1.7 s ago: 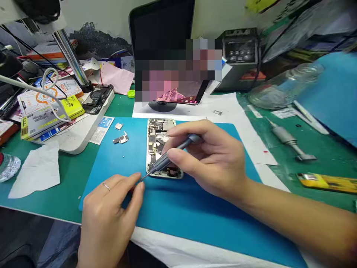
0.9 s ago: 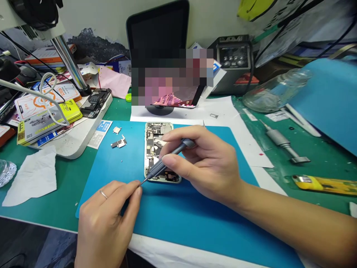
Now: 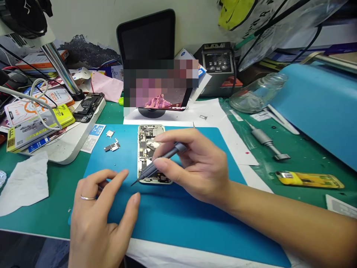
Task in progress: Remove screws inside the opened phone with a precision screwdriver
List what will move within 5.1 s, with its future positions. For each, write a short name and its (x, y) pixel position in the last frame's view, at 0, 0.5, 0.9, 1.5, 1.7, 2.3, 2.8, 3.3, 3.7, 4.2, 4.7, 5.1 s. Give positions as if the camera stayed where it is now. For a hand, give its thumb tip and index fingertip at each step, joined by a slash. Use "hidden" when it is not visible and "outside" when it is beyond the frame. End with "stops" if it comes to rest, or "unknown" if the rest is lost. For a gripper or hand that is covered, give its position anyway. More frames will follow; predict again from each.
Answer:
dark gray precision screwdriver: (159, 163) (176, 137) (168, 152) (162, 154) (161, 154) (157, 163) (158, 159) (158, 161) (156, 162) (154, 162) (153, 165) (166, 154)
left hand: (128, 191)/(127, 172) (142, 203)/(147, 180) (149, 203)/(148, 177) (151, 204)/(148, 177) (150, 205)/(147, 177) (147, 205)/(147, 178) (148, 204)/(146, 178) (148, 205)/(146, 177) (148, 204)/(146, 177) (148, 204)/(147, 177) (149, 205)/(147, 178) (148, 203)/(141, 176)
right hand: (154, 163)/(157, 143) (179, 132)/(192, 99) (166, 155)/(169, 136) (160, 157)/(161, 139) (160, 158)/(159, 139) (156, 171)/(147, 161) (158, 169)/(151, 152) (163, 163)/(150, 154) (161, 166)/(153, 157) (160, 164)/(149, 157) (159, 170)/(147, 163) (161, 162)/(167, 144)

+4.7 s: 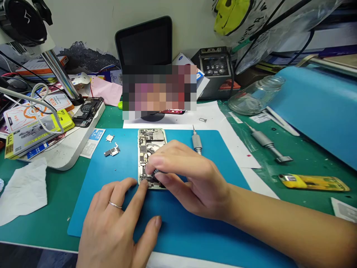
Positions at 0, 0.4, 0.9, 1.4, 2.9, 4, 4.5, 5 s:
dark gray precision screwdriver: (155, 172) (168, 160) (144, 173) (139, 175) (160, 162) (159, 159) (160, 160) (165, 146)
left hand: (151, 212)/(148, 183) (150, 210)/(143, 181) (145, 209)/(144, 201) (141, 201)/(142, 205) (132, 178)/(136, 175) (132, 179)/(136, 180) (140, 181)/(139, 176) (141, 183)/(132, 161)
right hand: (162, 176)/(149, 171) (163, 167)/(169, 150) (145, 182)/(147, 183) (143, 181)/(137, 180) (161, 160)/(162, 146) (156, 166)/(157, 136) (155, 168)/(157, 136) (162, 146)/(172, 119)

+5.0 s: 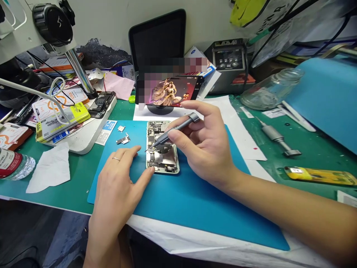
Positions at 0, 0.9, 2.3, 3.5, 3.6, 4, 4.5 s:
dark gray precision screwdriver: (172, 132) (163, 139) (150, 145) (147, 146) (148, 145) (145, 149) (149, 143)
left hand: (149, 166)/(142, 147) (150, 184)/(154, 165) (150, 183)/(155, 168) (149, 182)/(155, 166) stops
right hand: (169, 132)/(180, 109) (162, 150)/(166, 122) (161, 156)/(151, 132) (156, 153)/(142, 137) (155, 154)/(142, 137) (157, 155)/(138, 141) (156, 151)/(144, 135)

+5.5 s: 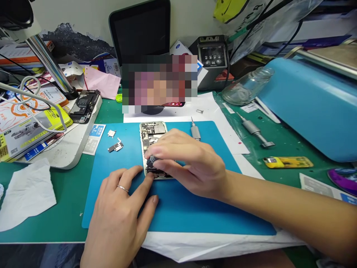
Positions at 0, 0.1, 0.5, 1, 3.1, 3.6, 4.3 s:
dark gray precision screwdriver: (152, 161) (153, 159) (151, 165) (153, 156) (174, 172) (177, 154) (178, 143)
left hand: (150, 193)/(154, 174) (151, 194)/(154, 174) (150, 193)/(155, 174) (152, 193)/(155, 174) (136, 212)/(138, 179) (146, 217)/(130, 170) (144, 208)/(129, 165)
right hand: (157, 165)/(150, 158) (160, 163)/(151, 156) (158, 168)/(149, 165) (159, 161)/(150, 156) (170, 172)/(162, 167) (194, 147)/(179, 150) (186, 144)/(172, 147)

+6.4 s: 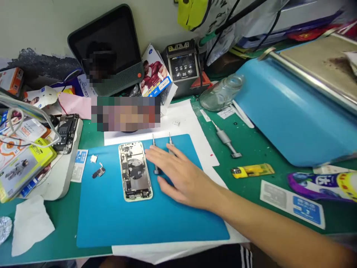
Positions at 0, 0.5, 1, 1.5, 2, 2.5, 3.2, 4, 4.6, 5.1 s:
silver precision screwdriver: (172, 146) hidden hidden hidden (178, 150) (178, 153) (148, 188) (142, 185) (137, 189) (135, 199)
right hand: (162, 177)/(143, 155) (156, 172)/(146, 161) (155, 167)/(150, 159) (174, 158)/(166, 152) (175, 153)/(169, 148) (180, 157)/(171, 152) (140, 202)/(130, 197) (136, 199)/(128, 194) (135, 202)/(123, 203) (132, 214)/(123, 216)

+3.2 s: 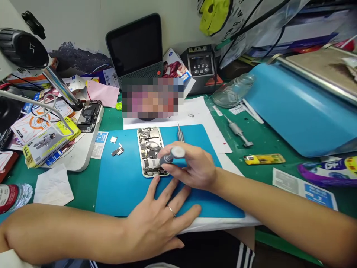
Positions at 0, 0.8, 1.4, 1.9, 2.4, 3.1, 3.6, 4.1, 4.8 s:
silver precision screwdriver: (169, 158) (161, 158) (156, 162) (154, 170) (153, 171) (154, 167) (152, 169) (153, 169) (155, 166)
left hand: (185, 244)/(200, 206) (184, 243)/(201, 207) (183, 240)/(202, 208) (182, 236)/(201, 208) (181, 236)/(200, 208) (181, 235)/(201, 208) (179, 243)/(202, 207) (179, 239)/(202, 207) (179, 236)/(201, 208)
right hand: (163, 165)/(161, 151) (158, 167)/(160, 147) (156, 169)/(156, 153) (156, 175)/(154, 166) (156, 175)/(152, 170) (154, 171)/(152, 160) (159, 171)/(149, 165) (159, 173)/(150, 166) (154, 173)/(158, 156)

